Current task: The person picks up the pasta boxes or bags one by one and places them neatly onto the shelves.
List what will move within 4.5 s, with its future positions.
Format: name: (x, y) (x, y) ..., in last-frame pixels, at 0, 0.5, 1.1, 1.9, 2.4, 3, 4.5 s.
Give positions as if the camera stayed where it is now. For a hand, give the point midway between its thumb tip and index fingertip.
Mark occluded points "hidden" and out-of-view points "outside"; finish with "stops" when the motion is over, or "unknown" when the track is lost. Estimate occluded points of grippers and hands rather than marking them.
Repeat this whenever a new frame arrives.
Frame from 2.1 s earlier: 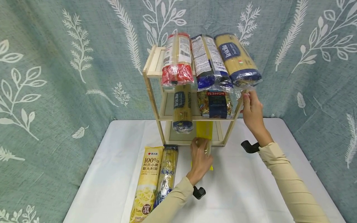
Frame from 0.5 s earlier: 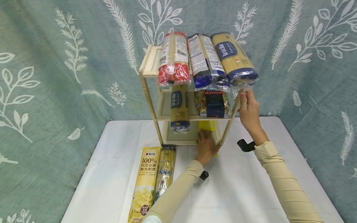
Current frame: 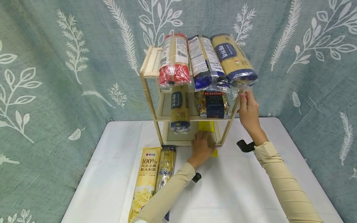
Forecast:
blue and clear spaghetti bag: (165, 176) (165, 176) (165, 176) (165, 176) (165, 176) (168, 177) (169, 163)
left hand: (206, 137) (197, 140) (191, 153) (169, 178) (163, 194) (165, 192) (163, 176)

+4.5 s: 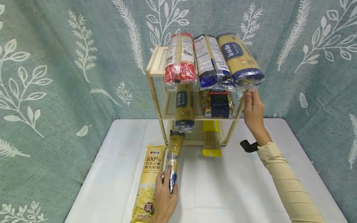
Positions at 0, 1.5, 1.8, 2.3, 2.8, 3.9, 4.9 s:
blue and clear spaghetti bag: (173, 161) (184, 141) (185, 138) (190, 137) (193, 136) stops
left hand: (167, 174) (178, 152) (179, 147) (184, 141) (187, 138) (191, 140) (179, 148)

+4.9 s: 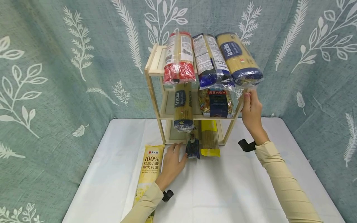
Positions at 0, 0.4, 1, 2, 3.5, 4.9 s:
pale yellow 100% pasta package: (147, 182) (147, 182) (147, 182) (147, 182) (146, 180) (166, 169)
left hand: (178, 148) (172, 153) (163, 166) (149, 182) (142, 181) (161, 173)

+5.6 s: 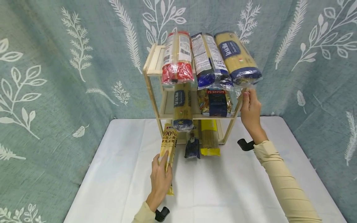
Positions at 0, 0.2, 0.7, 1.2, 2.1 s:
pale yellow 100% pasta package: (167, 154) (167, 149) (170, 140) (172, 131) hidden
left hand: (162, 157) (162, 153) (166, 143) (170, 134) unknown

